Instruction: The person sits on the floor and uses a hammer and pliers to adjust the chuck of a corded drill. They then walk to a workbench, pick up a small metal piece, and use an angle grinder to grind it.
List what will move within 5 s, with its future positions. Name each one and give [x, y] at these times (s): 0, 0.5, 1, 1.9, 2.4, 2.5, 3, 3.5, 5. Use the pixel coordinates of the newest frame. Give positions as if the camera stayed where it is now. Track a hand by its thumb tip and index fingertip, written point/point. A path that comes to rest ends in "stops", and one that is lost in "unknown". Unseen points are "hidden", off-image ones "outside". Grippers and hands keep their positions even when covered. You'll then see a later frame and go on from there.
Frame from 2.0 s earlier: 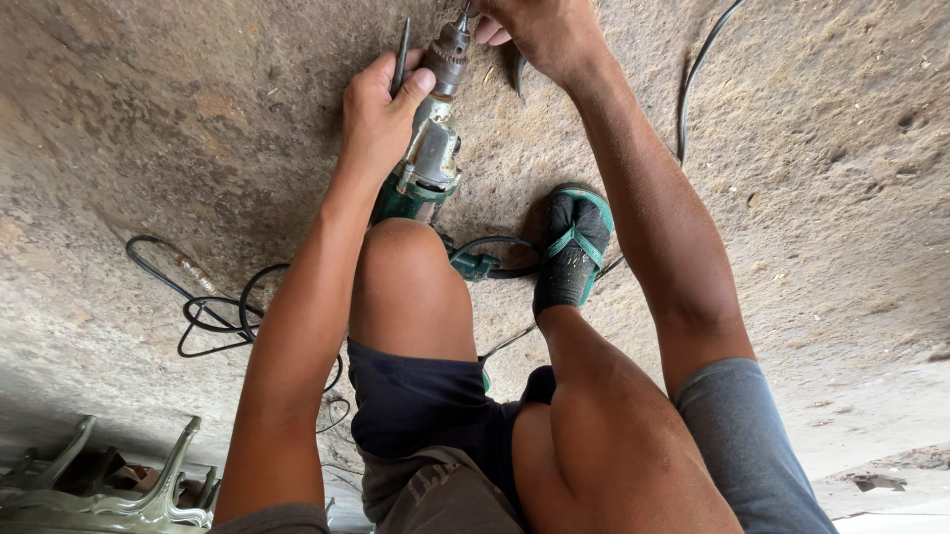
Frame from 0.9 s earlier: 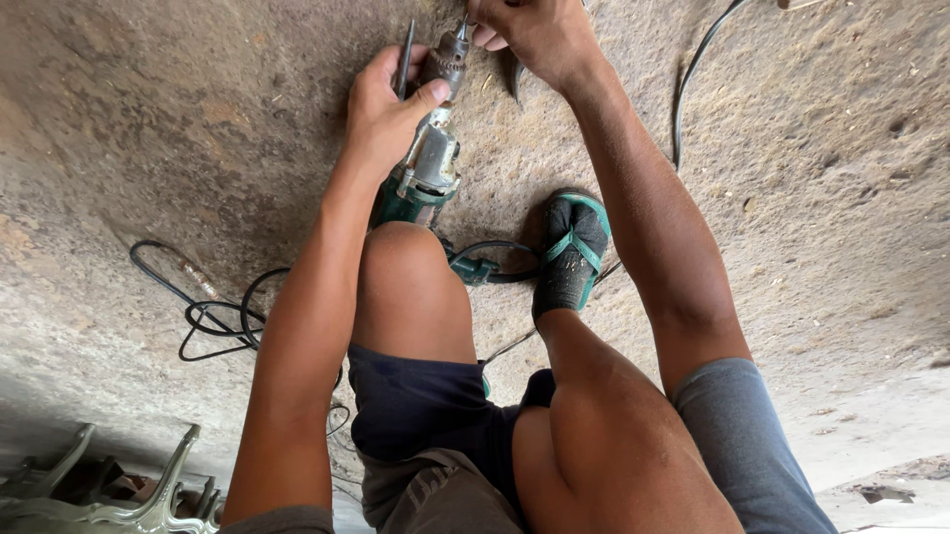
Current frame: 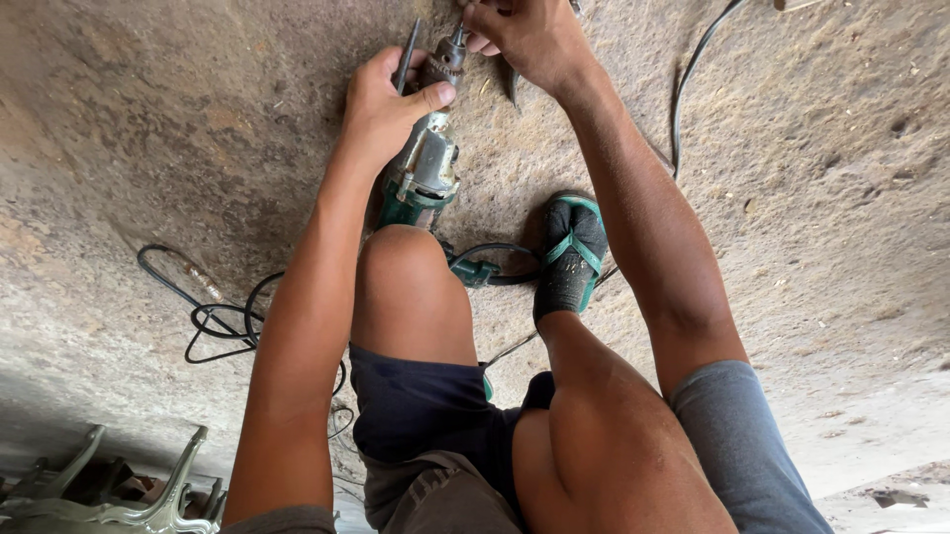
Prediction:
left hand: [452, 90]/[428, 62] [455, 101]/[425, 65] [450, 100]/[419, 56] [455, 103]/[429, 73] [450, 96]/[440, 82] [451, 95]/[441, 79] [468, 105]/[421, 65] [467, 97]/[415, 66] [448, 97]/[418, 55]
right hand: [473, 7]/[474, 9] [451, 60]/outside [444, 51]/[462, 20] outside/[468, 14] [457, 58]/[467, 68] [446, 58]/[463, 73] [435, 51]/[462, 75] [435, 49]/[461, 75] [470, 3]/[468, 9]

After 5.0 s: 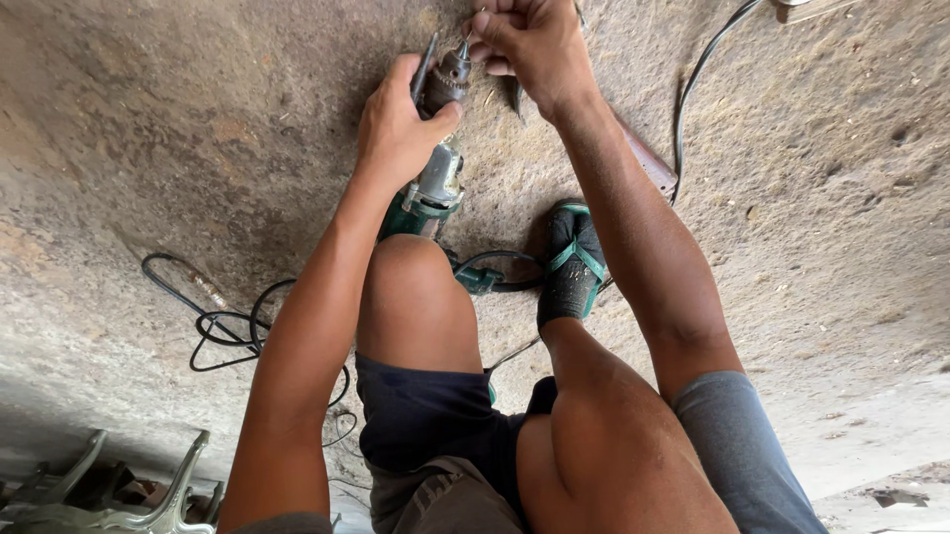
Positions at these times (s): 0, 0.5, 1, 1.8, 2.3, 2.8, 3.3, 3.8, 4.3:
dark tapered metal punch: [422, 71] [411, 64] [394, 78] [398, 74] [404, 66] [398, 77] [326, 172] [399, 290] outside
left hand: [454, 107]/[424, 65] [475, 112]/[413, 72] [434, 93]/[395, 59] [440, 95]/[405, 58] [461, 105]/[412, 51] [443, 99]/[408, 58] [362, 170]/[346, 187] [428, 296]/[410, 288] outside
right hand: [476, 14]/[475, 20] [470, 27]/[471, 26] [474, 29]/[472, 31] [472, 22]/[472, 25] [459, 59]/[472, 23] outside/[480, 2] [563, 172]/[558, 177] [643, 246]/[642, 244] unknown

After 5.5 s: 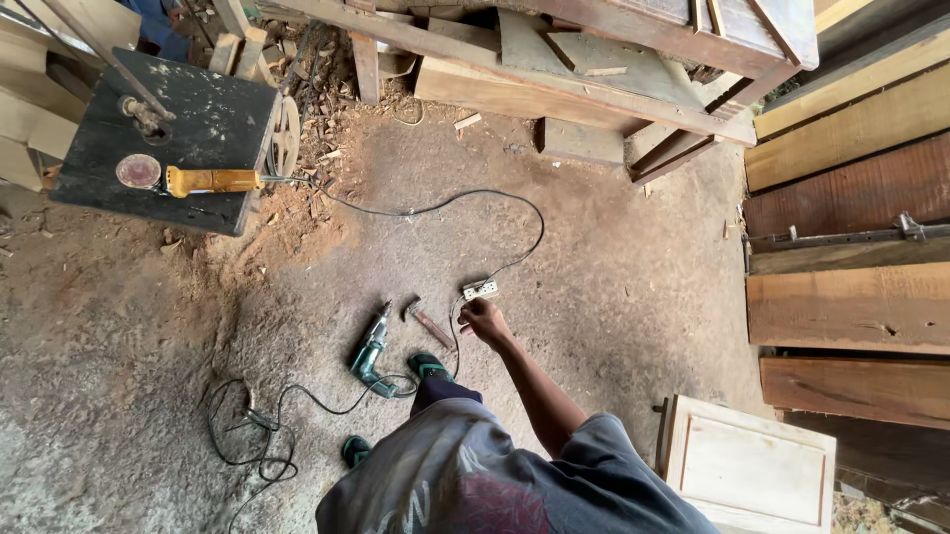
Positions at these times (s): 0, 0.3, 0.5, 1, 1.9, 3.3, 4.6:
left hand: [296, 442]/[291, 462] [307, 393]/[306, 413] [309, 428]/[311, 447] outside outside outside outside
right hand: [455, 306]/[455, 309] [475, 322]/[477, 325] [481, 279]/[477, 283] [370, 356]/[369, 348] outside outside outside

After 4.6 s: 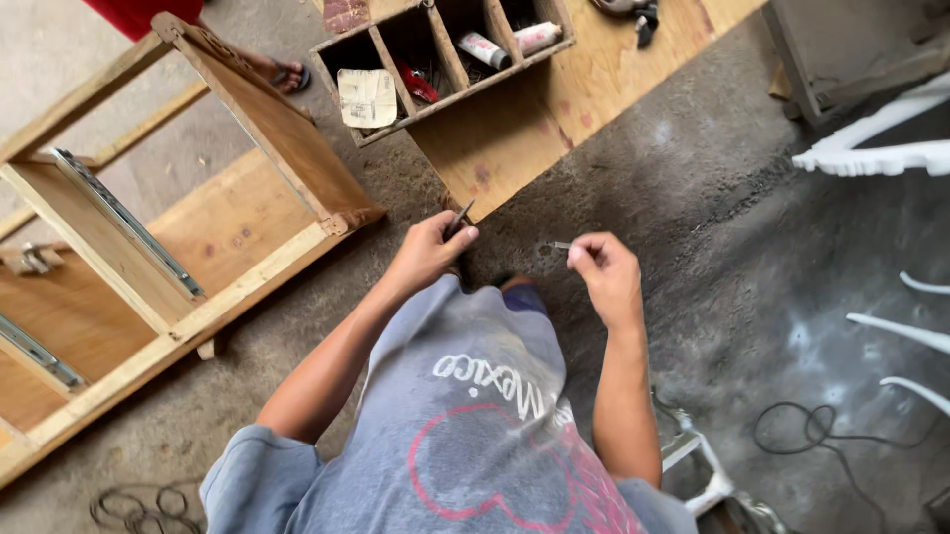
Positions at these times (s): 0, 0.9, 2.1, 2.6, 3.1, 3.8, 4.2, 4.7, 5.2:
dark tapered metal punch: [456, 224] [459, 212] [577, 55] [583, 86] [582, 69] outside outside outside [547, 84]
thin nail-like drill bit: [561, 245] hidden hidden hidden hidden outside outside outside [545, 55]
left hand: [471, 232]/[456, 242] [470, 191]/[470, 202] [595, 36]/[582, 50] [598, 66]/[583, 85] [594, 51]/[585, 68] outside outside outside [561, 68]/[557, 59]
right hand: [573, 249]/[574, 245] outside unknown

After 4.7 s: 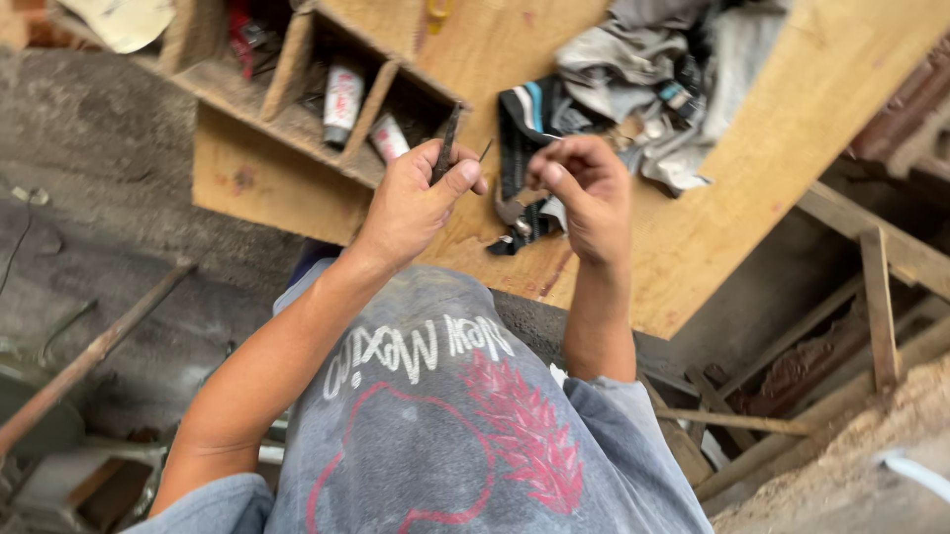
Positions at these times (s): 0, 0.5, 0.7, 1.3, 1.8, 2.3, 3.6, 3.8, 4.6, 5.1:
dark tapered metal punch: [444, 150] [320, 215] [326, 225] [246, 220] [264, 214] [270, 215] [333, 166] [339, 166] [217, 177] [131, 204]
thin nail-like drill bit: [484, 151] [351, 192] [350, 204] [273, 204] [292, 197] [300, 205] [371, 163] [375, 153] [248, 148] [152, 176]
thin metal nail: [552, 138] hidden hidden hidden hidden hidden [447, 172] [456, 169] [265, 85] outside
small white tube with pink print: [389, 139] [389, 139] [389, 139] [458, 144] [456, 158] [457, 146] [413, 109] stops
beige sandpaper piece: [122, 18] [122, 18] [122, 18] [122, 18] [122, 18] [122, 18] [122, 18] [122, 18] [122, 18] outside
left hand: [468, 163]/[471, 170] [345, 220]/[354, 208] [353, 230]/[353, 223] [275, 221]/[279, 221] [293, 216]/[299, 214] [303, 219]/[304, 225] [361, 174]/[372, 181] [365, 173]/[376, 181] [242, 174]/[260, 172] [150, 196]/[169, 195]
right hand: [552, 170]/[558, 155] [432, 224]/[440, 211] [364, 240]/[373, 227] [475, 188]/[479, 163] [471, 192]/[479, 168] [462, 178]/[477, 161] [447, 192]/[457, 183] [456, 192]/[465, 182] [293, 103]/[300, 95] outside

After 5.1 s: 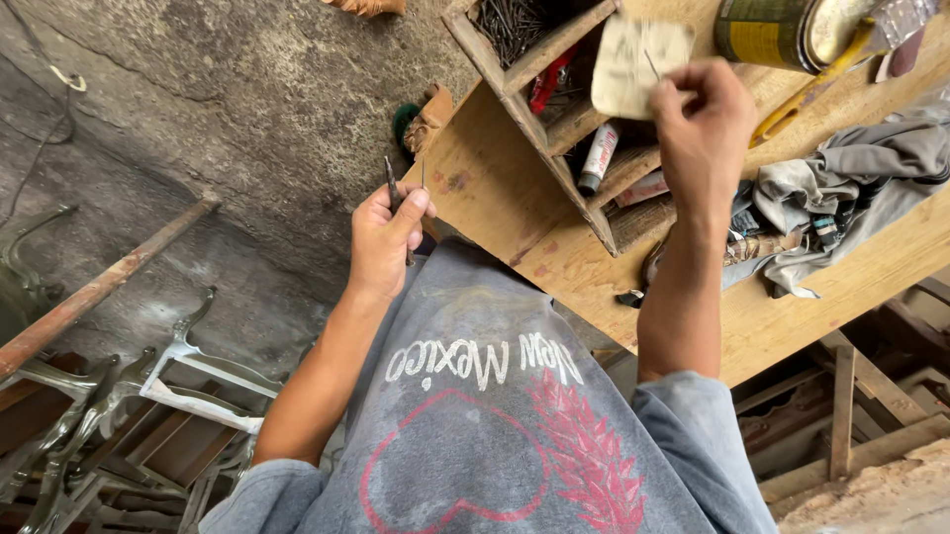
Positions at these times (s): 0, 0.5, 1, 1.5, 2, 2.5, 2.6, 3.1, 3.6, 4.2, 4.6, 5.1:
dark tapered metal punch: [393, 193] [384, 157] [352, 149] [347, 151] [416, 141] [386, 39] [372, 16] outside outside [419, 8] [453, 53] [457, 65]
thin nail-like drill bit: [423, 174] [416, 140] [385, 131] [380, 134] [454, 131] [412, 36] [405, 16] outside [421, 5] [460, 11] [491, 54] [497, 74]
thin metal nail: [653, 67] [582, 93] hidden hidden hidden hidden hidden hidden hidden hidden hidden hidden
thin metal nail: hidden hidden hidden hidden hidden hidden hidden hidden hidden [504, 74] [494, 71] [495, 93]
beige sandpaper piece: [640, 67] [581, 97] [585, 93] stops
left hand: [420, 193]/[423, 193] [410, 160]/[416, 166] [378, 154]/[385, 158] [374, 155]/[381, 160] [449, 156]/[450, 154] [405, 57]/[407, 69] [396, 37]/[394, 50] [400, 8]/[394, 16] [415, 19]/[412, 31] [449, 28]/[460, 39] [480, 75]/[490, 85] [481, 93]/[489, 101]
right hand: [660, 82]/[664, 80] [589, 117]/[599, 108] [521, 29]/[521, 22] [552, 43]/[548, 32] [581, 142]/[589, 129] [563, 101]/[571, 95] [557, 94]/[566, 88] [541, 19]/[548, 9] [549, 32]/[549, 36] [508, 92]/[512, 90] [486, 105]/[493, 104] [487, 121]/[488, 118]

